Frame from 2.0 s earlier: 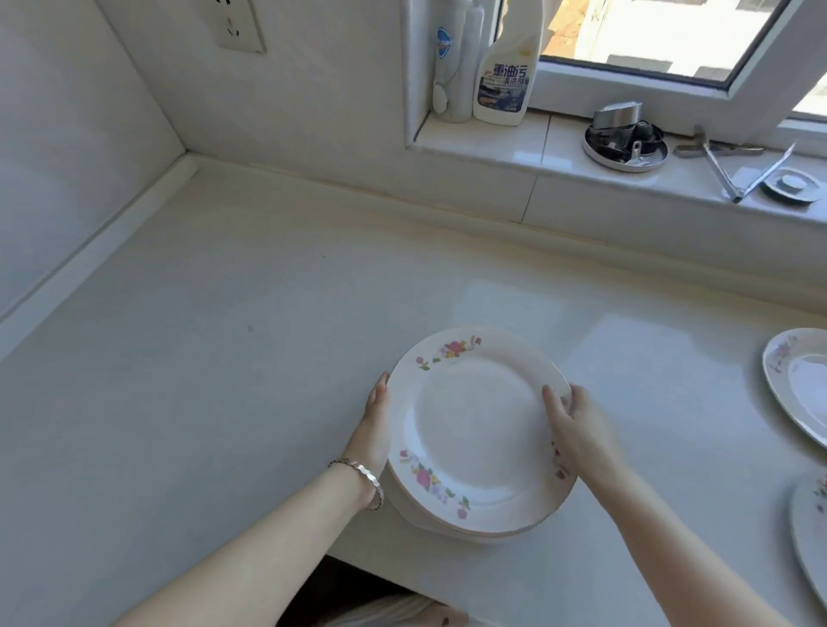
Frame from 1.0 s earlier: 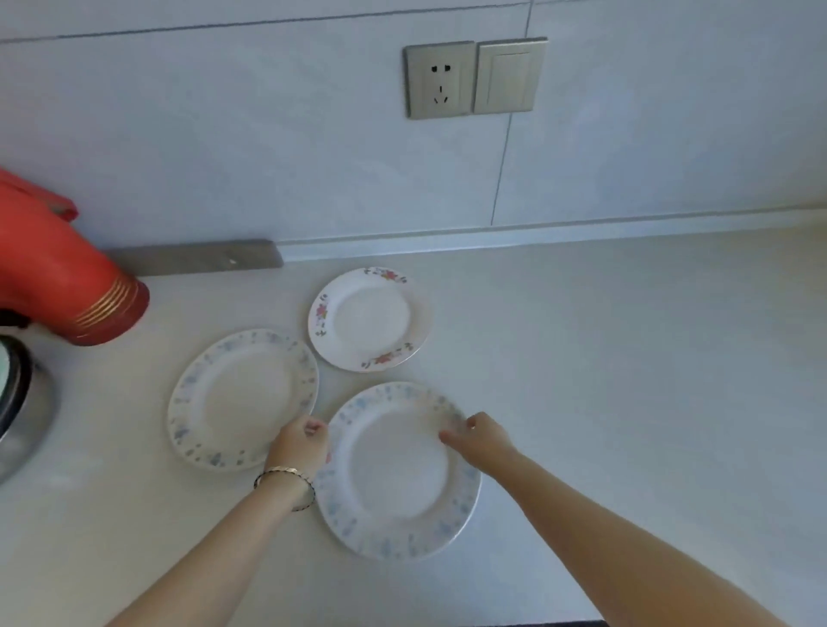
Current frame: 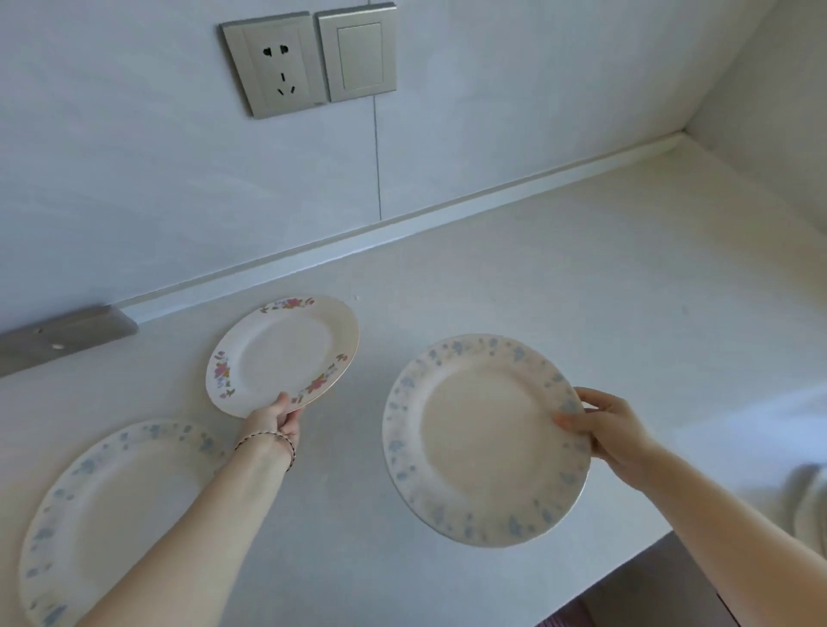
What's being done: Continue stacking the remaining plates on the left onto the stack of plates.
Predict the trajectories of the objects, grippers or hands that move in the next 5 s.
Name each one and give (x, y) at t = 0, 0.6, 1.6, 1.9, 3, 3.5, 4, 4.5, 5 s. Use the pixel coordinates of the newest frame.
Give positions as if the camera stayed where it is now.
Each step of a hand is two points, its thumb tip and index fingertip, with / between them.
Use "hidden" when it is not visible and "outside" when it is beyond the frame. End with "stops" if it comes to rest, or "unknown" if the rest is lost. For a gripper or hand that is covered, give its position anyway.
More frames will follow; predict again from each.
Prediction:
white plate with blue flowers: (486, 437) outside outside hidden hidden hidden hidden hidden hidden
white plate with pink flowers: (283, 354) (729, 328) outside outside outside outside outside stops
left hand: (291, 397)/(292, 398) (694, 385)/(706, 376) outside outside outside outside (719, 407)/(745, 424) (261, 469)/(272, 478) (127, 520)/(132, 520)
right hand: (551, 422)/(544, 401) outside outside outside outside outside outside (380, 443)/(384, 461) (229, 495)/(231, 490)

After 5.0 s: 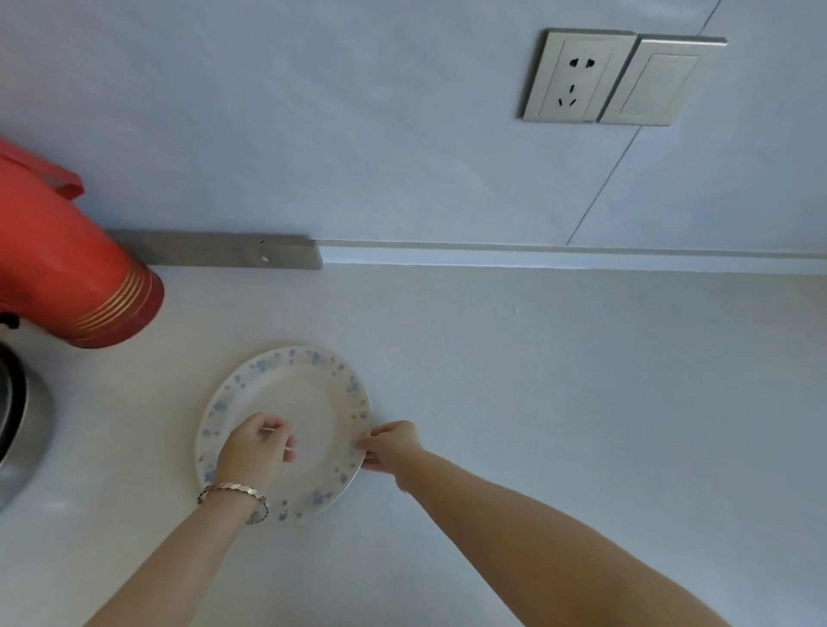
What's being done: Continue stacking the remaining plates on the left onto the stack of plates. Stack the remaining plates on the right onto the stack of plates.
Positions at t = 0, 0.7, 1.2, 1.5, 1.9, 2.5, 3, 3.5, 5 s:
white plate with blue flowers: (284, 429) (708, 511) outside outside outside outside outside stops
left hand: (283, 429)/(291, 432) (568, 406)/(553, 427) outside outside outside outside outside unknown
right hand: (358, 446)/(365, 444) (796, 515)/(775, 504) outside outside outside outside outside unknown

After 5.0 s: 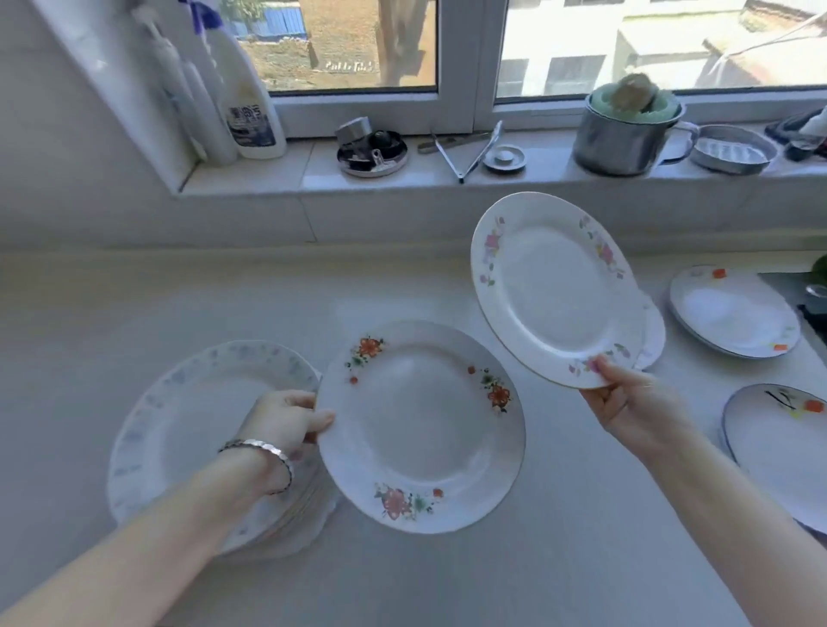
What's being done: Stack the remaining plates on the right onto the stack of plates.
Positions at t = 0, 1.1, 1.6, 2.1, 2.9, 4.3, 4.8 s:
white plate with orange-red flower clusters: (421, 425) (194, 449) (123, 487) hidden hidden hidden hidden
white plate with pink flowers: (557, 288) (332, 344) (242, 425) (220, 446) (209, 456) (209, 456) hidden
white plate with pink flowers: (651, 331) (651, 331) (651, 331) (651, 331) (651, 331) (386, 342) (269, 439)
left hand: (329, 419)/(339, 412) (124, 452)/(90, 464) (103, 413)/(132, 392) (121, 420)/(139, 397) (178, 375)/(164, 345) (195, 282)/(225, 298) (144, 428)/(115, 447)
right hand: (589, 357)/(586, 338) (381, 389)/(365, 378) (309, 438)/(292, 434) (293, 429)/(319, 471) (443, 375)/(436, 387) (379, 397)/(370, 384) (289, 422)/(314, 451)

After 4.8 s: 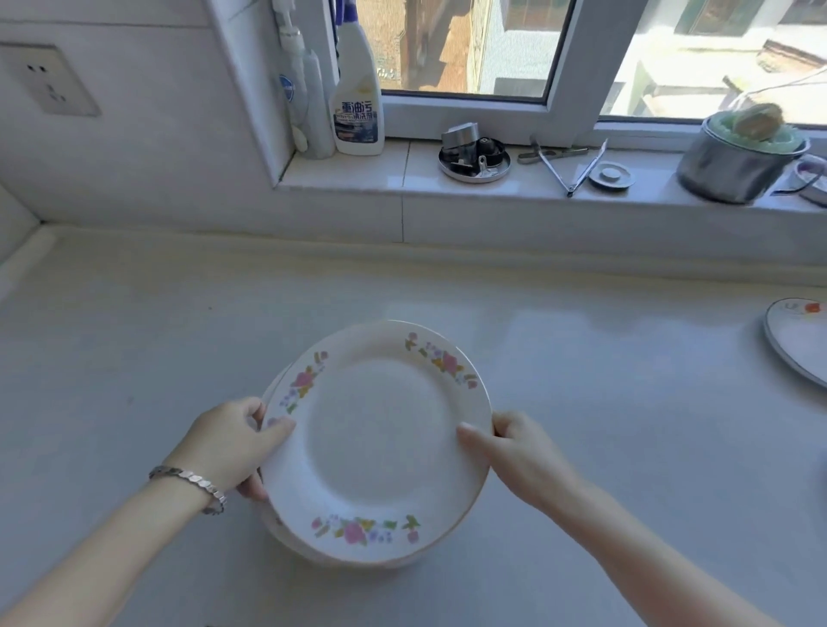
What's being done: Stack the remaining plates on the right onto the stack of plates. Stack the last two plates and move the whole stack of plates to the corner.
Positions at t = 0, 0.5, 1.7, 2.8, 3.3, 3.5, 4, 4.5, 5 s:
white plate with pink flowers: (376, 441) (354, 449) (377, 541) stops
blue-rimmed plate with orange tulips: hidden hidden hidden outside outside (798, 374) (685, 351) (333, 420) (343, 420)
blue-rimmed plate with orange tulips: (800, 339) (800, 339) (800, 339) (800, 339) (811, 351) (824, 350) (710, 278) (529, 282) (512, 300)
left hand: (289, 421)/(263, 439) (276, 416)/(252, 442) (280, 372)/(290, 365) outside (722, 393)/(751, 396) (686, 394)/(709, 395) (532, 378)/(554, 378) (241, 442)/(257, 440) (275, 445)/(284, 443)
right hand: (455, 428)/(480, 461) (442, 436)/(489, 462) (480, 385)/(454, 387) outside outside outside (763, 326)/(756, 321) (559, 339)/(561, 328) (538, 355)/(539, 347)

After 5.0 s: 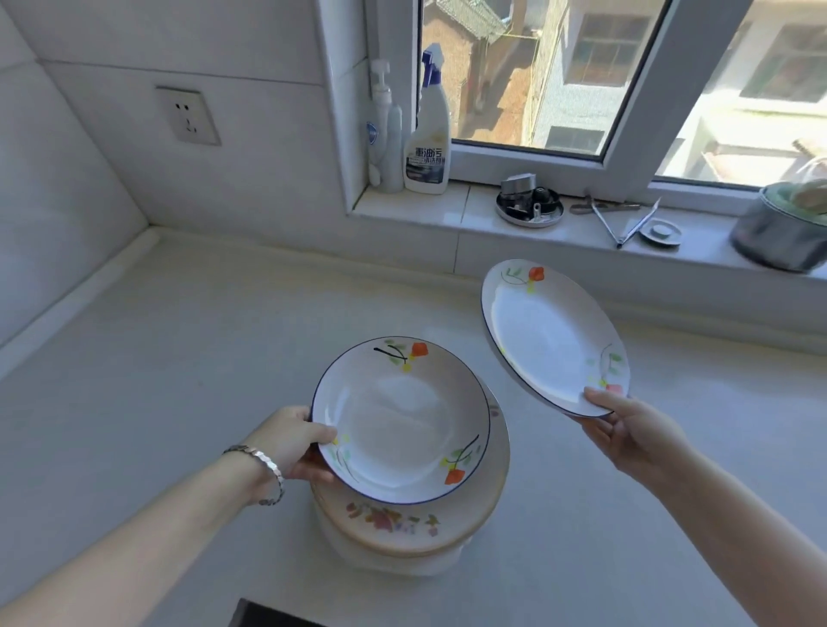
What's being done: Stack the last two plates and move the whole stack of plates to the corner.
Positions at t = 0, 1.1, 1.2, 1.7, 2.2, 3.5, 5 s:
stack of plates on a white scalloped platter: (407, 520) (407, 520) (407, 520) (407, 520) (407, 520) (281, 422) (173, 304)
white plate with pink flowers: (416, 520) (416, 520) (416, 520) (416, 520) (416, 520) (263, 422) (157, 289)
blue-rimmed plate with orange tulips: (401, 419) (330, 454) (330, 454) hidden hidden hidden (187, 292)
blue-rimmed plate with orange tulips: (556, 337) (422, 428) (423, 428) (409, 430) (409, 425) (311, 362) (176, 246)
left hand: (332, 436)/(340, 435) (320, 418)/(331, 434) (316, 419)/(330, 435) (323, 406)/(318, 445) (299, 464)/(316, 508) (228, 401)/(238, 425) (165, 346)/(164, 342)
right hand: (578, 390)/(579, 383) (483, 433)/(471, 429) (484, 419)/(474, 429) (477, 411)/(486, 372) (493, 447)/(474, 474) (372, 384)/(355, 410) (241, 318)/(242, 318)

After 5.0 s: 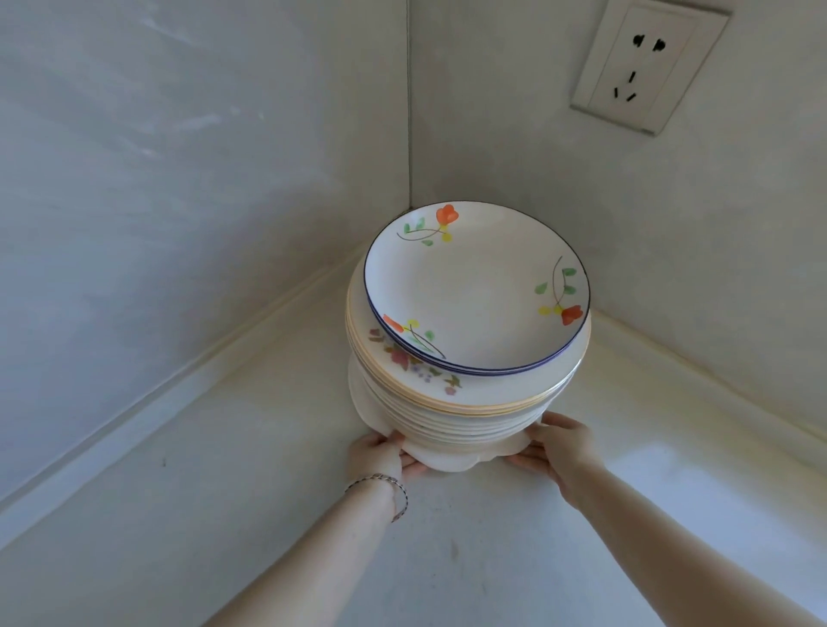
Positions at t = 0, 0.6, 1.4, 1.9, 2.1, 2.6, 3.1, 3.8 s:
stack of plates on a white scalloped platter: (459, 401) (433, 329) (419, 325) stops
white plate with pink flowers: (459, 387) (430, 309) (419, 298) stops
blue-rimmed plate with orange tulips: (472, 371) (443, 296) (426, 288) (425, 288) (427, 287) (427, 287) (424, 286) (420, 290)
blue-rimmed plate with orange tulips: (477, 286) (445, 226) (429, 218) (428, 218) (430, 218) (430, 218) (430, 218) (423, 222)
left hand: (407, 435)/(413, 438) (388, 375)/(388, 372) (369, 356)/(367, 356) (374, 362)/(372, 362) (311, 299)/(323, 307) (325, 227)/(333, 220) (342, 213)/(341, 222) (336, 198)/(340, 206)
right hand: (523, 429)/(515, 420) (493, 373)/(488, 363) (501, 326)/(500, 316) (505, 324)/(506, 326) (532, 245)/(523, 254) (525, 232)/(476, 242) (515, 210)/(502, 229) (500, 202)/(496, 214)

